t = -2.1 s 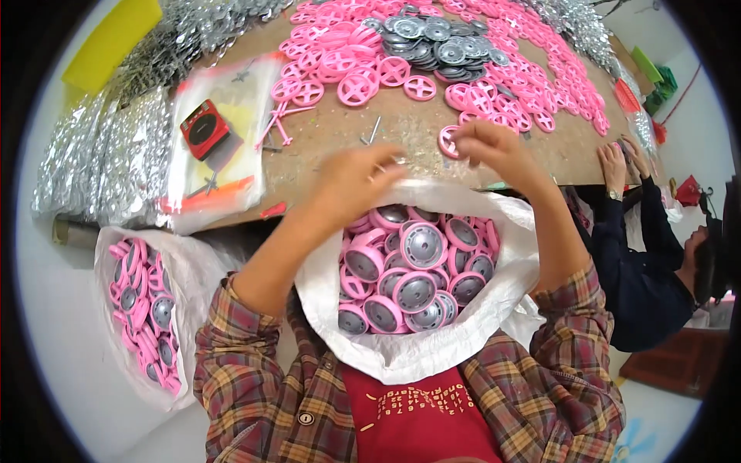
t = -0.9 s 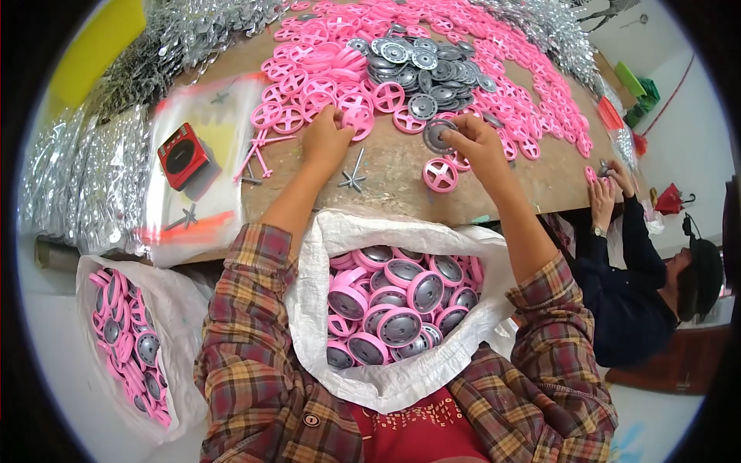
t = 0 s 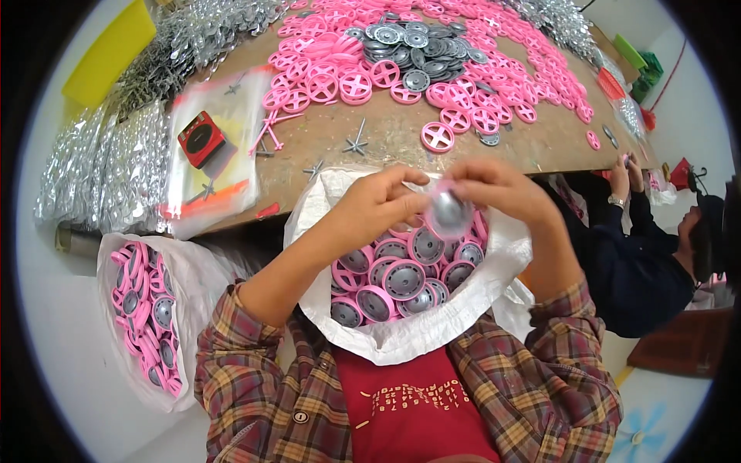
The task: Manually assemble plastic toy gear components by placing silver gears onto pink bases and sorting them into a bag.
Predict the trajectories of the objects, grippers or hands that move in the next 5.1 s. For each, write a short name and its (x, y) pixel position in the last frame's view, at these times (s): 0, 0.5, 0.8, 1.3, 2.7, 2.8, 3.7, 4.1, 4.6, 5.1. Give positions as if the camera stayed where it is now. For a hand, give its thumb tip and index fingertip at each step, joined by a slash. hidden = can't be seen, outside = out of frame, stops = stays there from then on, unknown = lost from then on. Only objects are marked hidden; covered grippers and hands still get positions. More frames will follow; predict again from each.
pink spoked wheel: (355, 88) (355, 86) (355, 89) (403, 126) hidden hidden hidden hidden hidden hidden
silver gear disc: (416, 81) (416, 81) (425, 81) (407, 130) hidden hidden hidden hidden hidden hidden
pink spoked wheel: hidden hidden hidden (353, 90) (382, 95) (391, 97) (425, 176) hidden hidden hidden
silver gear disc: hidden hidden hidden hidden (414, 73) (398, 97) (425, 179) hidden hidden hidden
pink spoked wheel: (405, 91) (405, 91) (405, 91) (405, 91) (405, 91) (405, 91) (405, 91) (405, 91) (394, 101) (373, 108)
silver gear disc: hidden hidden hidden hidden hidden hidden hidden hidden (426, 74) (452, 93)
left hand: (423, 200)/(425, 191) (349, 94)/(349, 81) (353, 89)/(349, 70) (397, 121)/(400, 115) (361, 94)/(370, 98) (374, 96)/(386, 99) (417, 175)/(418, 164) (407, 144)/(409, 132) (388, 115)/(389, 109) (374, 117)/(371, 109)
right hand: (462, 183)/(447, 176) (426, 94)/(411, 81) (434, 90)/(424, 81) (424, 123)/(417, 106) (431, 75)/(422, 64) (421, 101)/(409, 88) (435, 183)/(432, 162) (461, 134)/(457, 131) (422, 81)/(428, 65) (463, 95)/(462, 79)

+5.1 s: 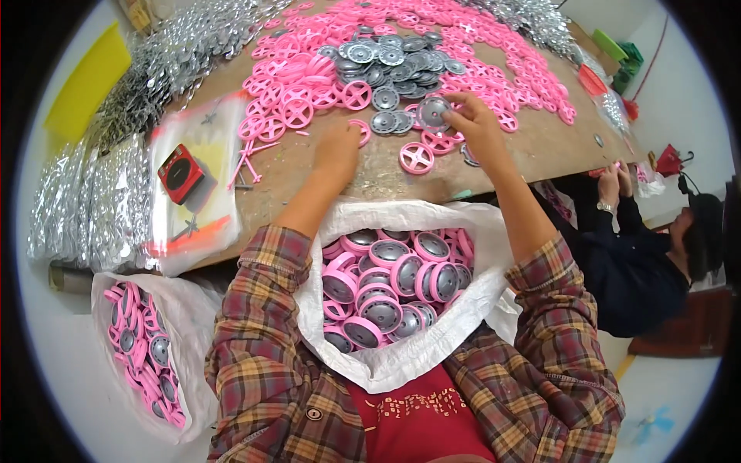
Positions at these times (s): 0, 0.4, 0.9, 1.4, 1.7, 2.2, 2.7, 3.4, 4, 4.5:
pink spoked wheel: (355, 132) (402, 154) (424, 199) hidden hidden hidden hidden hidden hidden hidden
silver gear disc: (434, 112) (403, 156) (425, 198) hidden hidden hidden hidden hidden hidden hidden
pink spoked wheel: (357, 95) (357, 95) (357, 95) (357, 95) (360, 99) (386, 137) (412, 211) (412, 196) (431, 303) (431, 303)
silver gear disc: (401, 122) (401, 122) (401, 122) (397, 124) (394, 128) (388, 139) (412, 211) (412, 197) (432, 303) (432, 303)
silver gear disc: (383, 123) (383, 123) (383, 123) (383, 123) (383, 123) (383, 123) (383, 123) (383, 123) (383, 123) (425, 115)
left hand: (357, 140)/(354, 131) (392, 149)/(396, 141) (419, 215)/(417, 185) (357, 125)/(360, 114) (353, 112)/(355, 104) (378, 135)/(381, 129) (402, 203)/(410, 195) (408, 213)/(404, 186) (402, 167)/(407, 157) (414, 166)/(413, 145)
right hand: (445, 114)/(444, 97) (425, 154)/(421, 131) (446, 192)/(433, 184) (389, 132)/(389, 117) (387, 134)/(391, 125) (407, 140)/(403, 115) (433, 200)/(427, 193) (435, 207)/(429, 174) (427, 116)/(424, 105) (423, 118)/(420, 101)

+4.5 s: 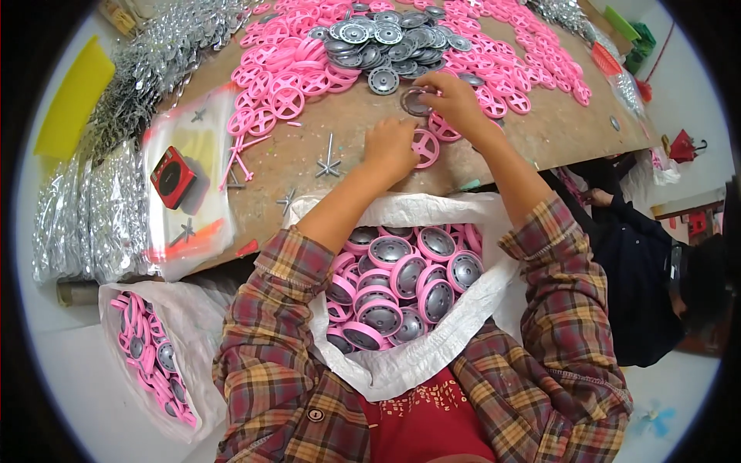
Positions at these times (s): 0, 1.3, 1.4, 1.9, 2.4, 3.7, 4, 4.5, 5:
white woven sack of wheels: (399, 292) (399, 292) (399, 292) (382, 288) (386, 281) (396, 289) stops
bunch of pink spoked wheels: (299, 65) (299, 65) (299, 65) (299, 65) (299, 65) (299, 65) (299, 65) (302, 61) (324, 118)
left hand: (413, 152)/(411, 129) (438, 291)/(450, 250) (434, 307)/(452, 272) (371, 339)/(389, 311) (293, 226)/(287, 202) (348, 417)/(367, 393) (377, 355)/(390, 307) (371, 339)/(387, 299) (370, 341)/(381, 303)
right hand: (421, 100)/(416, 82) (482, 144)/(479, 136) (480, 144)/(474, 133) (469, 219)/(459, 198) (496, 184)/(498, 167) (450, 365)/(432, 344) (415, 173)/(396, 149) (303, 40)/(315, 22) (314, 102)/(315, 84)

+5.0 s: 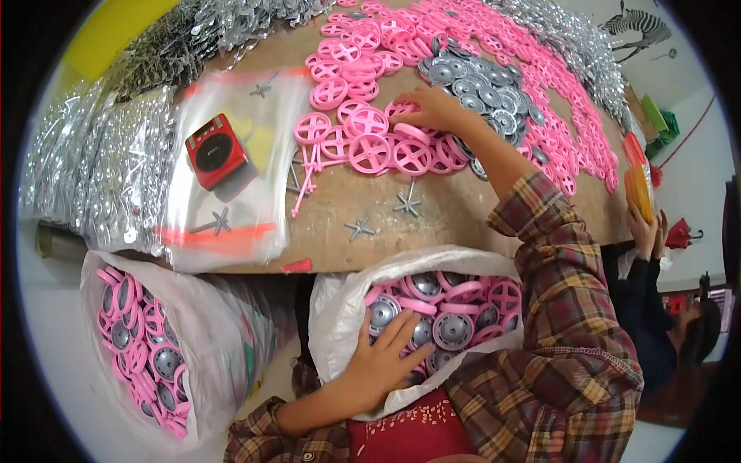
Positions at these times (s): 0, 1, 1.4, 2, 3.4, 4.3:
bunch of pink spoked wheels: (396, 141) (433, 169) stops
pink spoked wheel: hidden (394, 204) (392, 187) (461, 273) (429, 348) (429, 348)
silver gear disc: hidden (487, 171) (475, 162) (465, 282) (429, 348) (429, 348)
pink spoked wheel: hidden (448, 201) (448, 201) (448, 201) (458, 208) (456, 319)
silver gear disc: hidden hidden hidden hidden (505, 180) (455, 319)
left hand: (406, 380)/(428, 346) (389, 226)/(392, 217) (396, 211)/(389, 200) (457, 286)/(458, 269) (448, 214)/(450, 204) (452, 321)/(453, 301)
right hand: (395, 123)/(396, 103) (504, 180)/(501, 173) (477, 161)/(476, 144) (492, 277)/(484, 259) (517, 179)/(518, 174) (474, 310)/(466, 295)

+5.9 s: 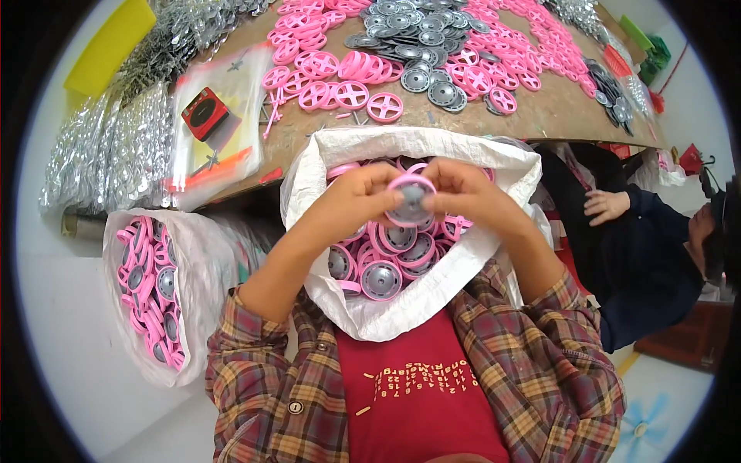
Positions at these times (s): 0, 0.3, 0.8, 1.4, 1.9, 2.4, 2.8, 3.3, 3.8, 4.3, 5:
pink spoked wheel: (410, 200) (411, 228) (411, 228) hidden hidden hidden hidden hidden hidden hidden hidden
silver gear disc: (410, 203) (412, 228) (412, 228) hidden hidden hidden hidden hidden hidden hidden hidden
pink spoked wheel: (384, 108) (391, 103) (402, 85) (408, 172) (410, 229) (410, 229) (410, 229) hidden hidden hidden hidden
silver gear disc: (441, 94) (449, 92) (430, 79) (408, 173) (410, 229) (410, 229) (410, 229) hidden hidden hidden hidden
pink spoked wheel: (352, 95) (352, 95) (352, 95) (352, 95) (350, 92) (398, 87) (401, 122) (394, 219) (411, 243) stops
silver gear disc: (455, 101) (455, 101) (455, 101) (455, 101) (451, 99) (414, 84) (402, 124) (394, 219) (411, 243) stops
pink spoked wheel: hidden hidden hidden (312, 95) (312, 95) (312, 95) (312, 95) (312, 95) (311, 94) (379, 108) (393, 165)
silver gear disc: hidden hidden hidden (434, 84) (434, 84) (434, 84) (434, 84) (434, 84) (436, 90) (382, 108) (395, 199)
left hand: (401, 189)/(408, 176) (390, 121)/(391, 112) (392, 91)/(394, 91) (400, 164)/(403, 154) (337, 105)/(343, 96) (392, 115)/(396, 87) (383, 124)/(386, 112) (378, 189)/(380, 176) (315, 109)/(309, 101) (367, 102)/(372, 98) (367, 157)/(367, 147)
right hand: (428, 197)/(419, 186) (454, 95)/(461, 78) (445, 82)/(448, 78) (422, 171)/(413, 166) (471, 114)/(449, 98) (427, 80)/(425, 85) (424, 114)/(418, 105) (427, 155)/(421, 150) (436, 102)/(432, 79) (406, 110)/(401, 87) (413, 139)/(409, 131)

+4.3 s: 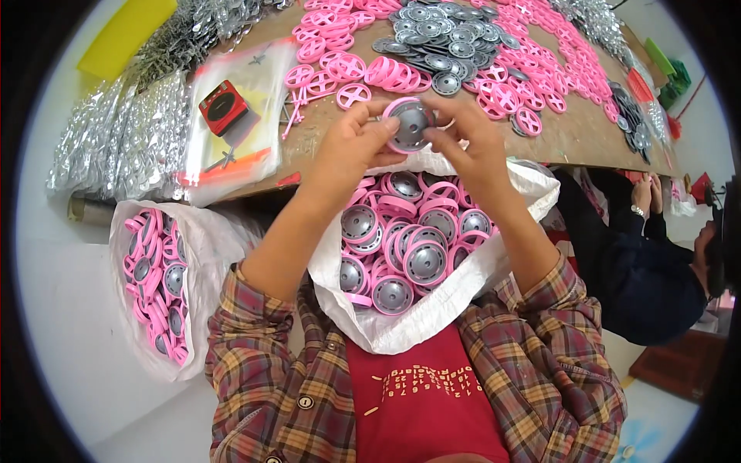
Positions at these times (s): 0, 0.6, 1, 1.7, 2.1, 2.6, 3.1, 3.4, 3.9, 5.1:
pink spoked wheel: (406, 124) (414, 182) stops
silver gear disc: (410, 125) (415, 218) hidden hidden hidden hidden hidden hidden hidden hidden
pink spoked wheel: (353, 96) (353, 96) (354, 98) (319, 119) (395, 141) (400, 201) hidden hidden hidden hidden
silver gear disc: (439, 97) (439, 97) (420, 105) (418, 107) (398, 146) (404, 206) hidden hidden hidden hidden
pink spoked wheel: hidden hidden hidden hidden hidden (383, 76) (372, 72) (369, 73) (372, 101) (408, 203)
silver gear disc: hidden hidden hidden hidden (443, 83) (443, 83) (443, 83) (443, 83) (456, 71) (406, 208)
left hand: (396, 118)/(399, 113) (390, 174)/(390, 162) (352, 100)/(343, 83) (322, 113)/(308, 98) (386, 127)/(397, 114) (402, 185)/(412, 173) (371, 82)/(363, 75) (373, 86)/(367, 79) (346, 101)/(355, 96) (398, 160)/(401, 148)
right hand: (433, 129)/(430, 105) (437, 158)/(433, 149) (425, 119)/(424, 95) (432, 107)/(428, 88) (423, 136)/(420, 110) (427, 180)/(421, 170) (502, 104)/(514, 86) (469, 106)/(472, 89) (455, 72)/(461, 59) (460, 119)/(455, 118)

